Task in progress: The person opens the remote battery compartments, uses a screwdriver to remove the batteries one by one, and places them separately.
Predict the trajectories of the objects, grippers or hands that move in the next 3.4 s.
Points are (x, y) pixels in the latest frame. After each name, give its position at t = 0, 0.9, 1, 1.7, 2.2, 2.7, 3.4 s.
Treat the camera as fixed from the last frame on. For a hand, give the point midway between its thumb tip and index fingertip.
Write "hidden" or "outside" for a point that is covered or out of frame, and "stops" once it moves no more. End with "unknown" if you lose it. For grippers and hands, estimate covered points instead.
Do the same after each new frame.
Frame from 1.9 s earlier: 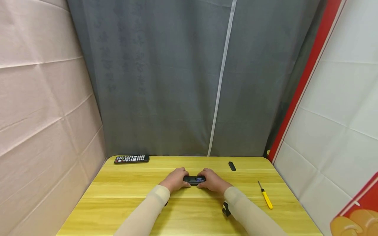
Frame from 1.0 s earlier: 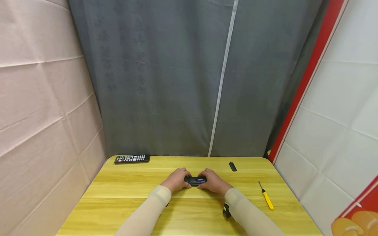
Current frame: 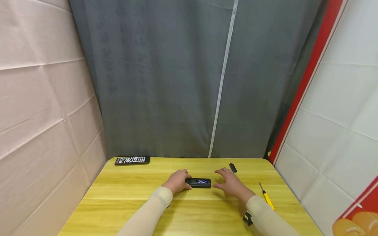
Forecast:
right hand: (214, 180) (258, 186) (259, 186) (263, 194) (266, 196) (268, 194) (267, 191)

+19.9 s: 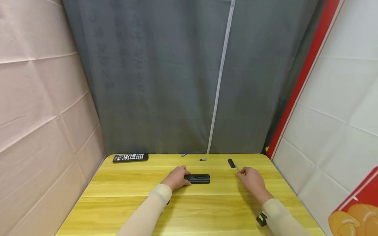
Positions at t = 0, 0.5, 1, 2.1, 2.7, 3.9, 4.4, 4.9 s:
yellow-handled screwdriver: (241, 173) (243, 174) (241, 178) (239, 184) (240, 186) (239, 182) stops
left hand: (191, 181) (191, 181) (191, 181) (191, 181) (191, 181) (182, 180) (180, 180) (170, 173)
right hand: (240, 177) (242, 178) (241, 180) (239, 184) (239, 182) (211, 179) stops

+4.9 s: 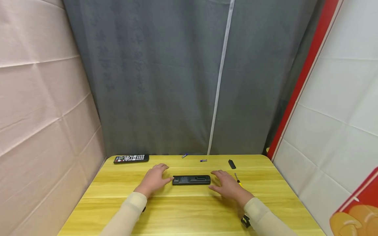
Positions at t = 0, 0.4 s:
left hand: (170, 174) (151, 164)

